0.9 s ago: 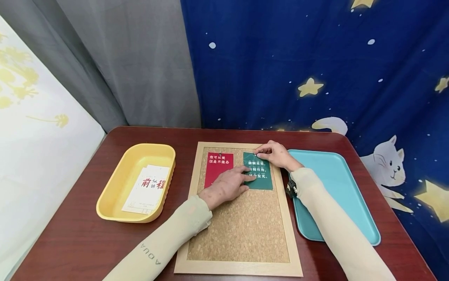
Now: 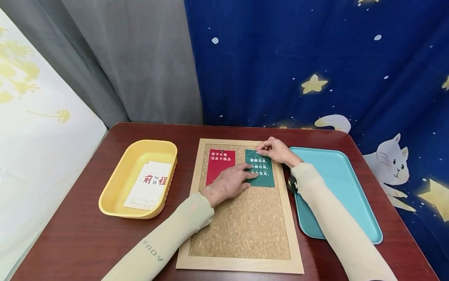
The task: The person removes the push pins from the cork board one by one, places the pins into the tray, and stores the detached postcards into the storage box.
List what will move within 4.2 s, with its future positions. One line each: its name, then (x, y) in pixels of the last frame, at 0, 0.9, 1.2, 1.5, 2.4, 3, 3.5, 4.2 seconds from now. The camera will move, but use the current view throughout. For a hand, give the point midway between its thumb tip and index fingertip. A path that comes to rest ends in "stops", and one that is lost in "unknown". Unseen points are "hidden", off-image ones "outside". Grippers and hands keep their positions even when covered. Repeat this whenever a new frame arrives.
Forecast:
small metal push pin: (257, 151) (258, 151) (258, 152) (258, 152) (258, 152) (262, 150) (267, 151) (276, 151)
right hand: (254, 152) (254, 152) (255, 153) (255, 152) (256, 152) (259, 150) (265, 150) (275, 150)

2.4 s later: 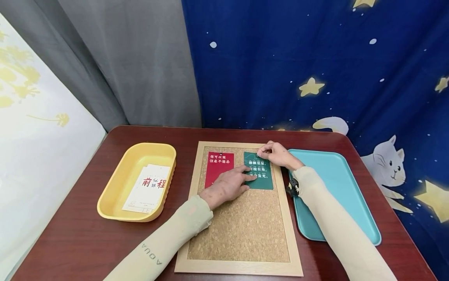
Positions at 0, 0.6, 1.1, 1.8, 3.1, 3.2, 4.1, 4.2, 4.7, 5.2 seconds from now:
small metal push pin: (257, 154) (261, 152) (265, 153) (274, 153) (289, 157) (291, 159) (293, 162) (293, 162) (293, 161) hidden
right hand: (254, 154) (258, 152) (263, 152) (273, 152) (288, 156) (288, 156) (289, 159) (289, 159) (289, 157) (277, 156)

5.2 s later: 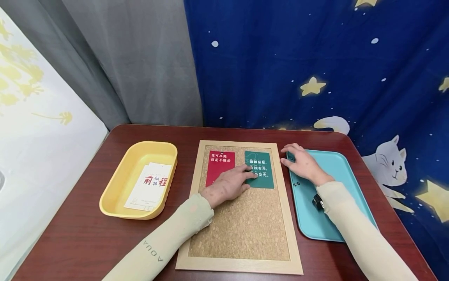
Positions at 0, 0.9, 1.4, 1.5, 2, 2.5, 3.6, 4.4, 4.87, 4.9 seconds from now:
left hand: (250, 182) (250, 183) (250, 182) (250, 182) (251, 179) (248, 168) (242, 162) stops
right hand: (278, 155) (268, 158) (268, 158) unknown

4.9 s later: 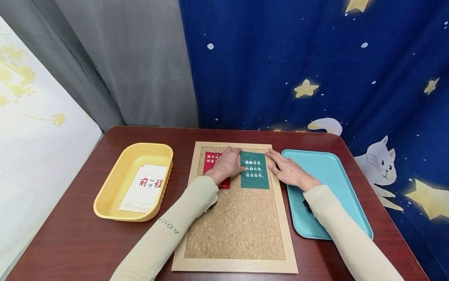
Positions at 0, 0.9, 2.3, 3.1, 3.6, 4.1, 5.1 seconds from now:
green postcard with white text: (255, 170) (254, 167) (249, 164) (241, 165) (234, 165) (220, 160) (183, 155)
left hand: (240, 160) (241, 155) (238, 148) (229, 148) (221, 146) (207, 143) (169, 143)

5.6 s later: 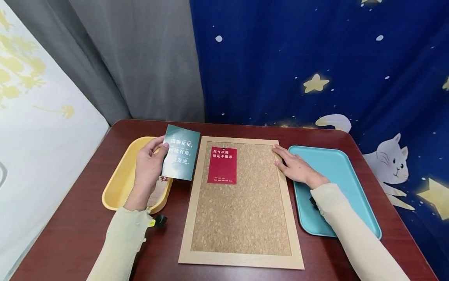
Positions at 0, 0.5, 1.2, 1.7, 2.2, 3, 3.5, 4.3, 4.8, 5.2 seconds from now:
green postcard with white text: (180, 153) (170, 153) (159, 156) (154, 159) (151, 163) (150, 171) (152, 175) (154, 176) stops
left hand: (163, 139) (152, 141) (140, 144) (133, 147) (132, 151) (137, 159) (137, 162) (138, 166) (139, 166) (141, 163)

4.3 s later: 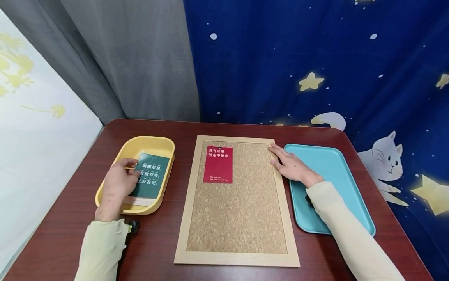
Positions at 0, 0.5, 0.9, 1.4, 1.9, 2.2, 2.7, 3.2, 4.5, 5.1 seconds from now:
left hand: (133, 166) (134, 166) (135, 163) (143, 156) (167, 153) (174, 154) (189, 160) (203, 168) (210, 173) (210, 174)

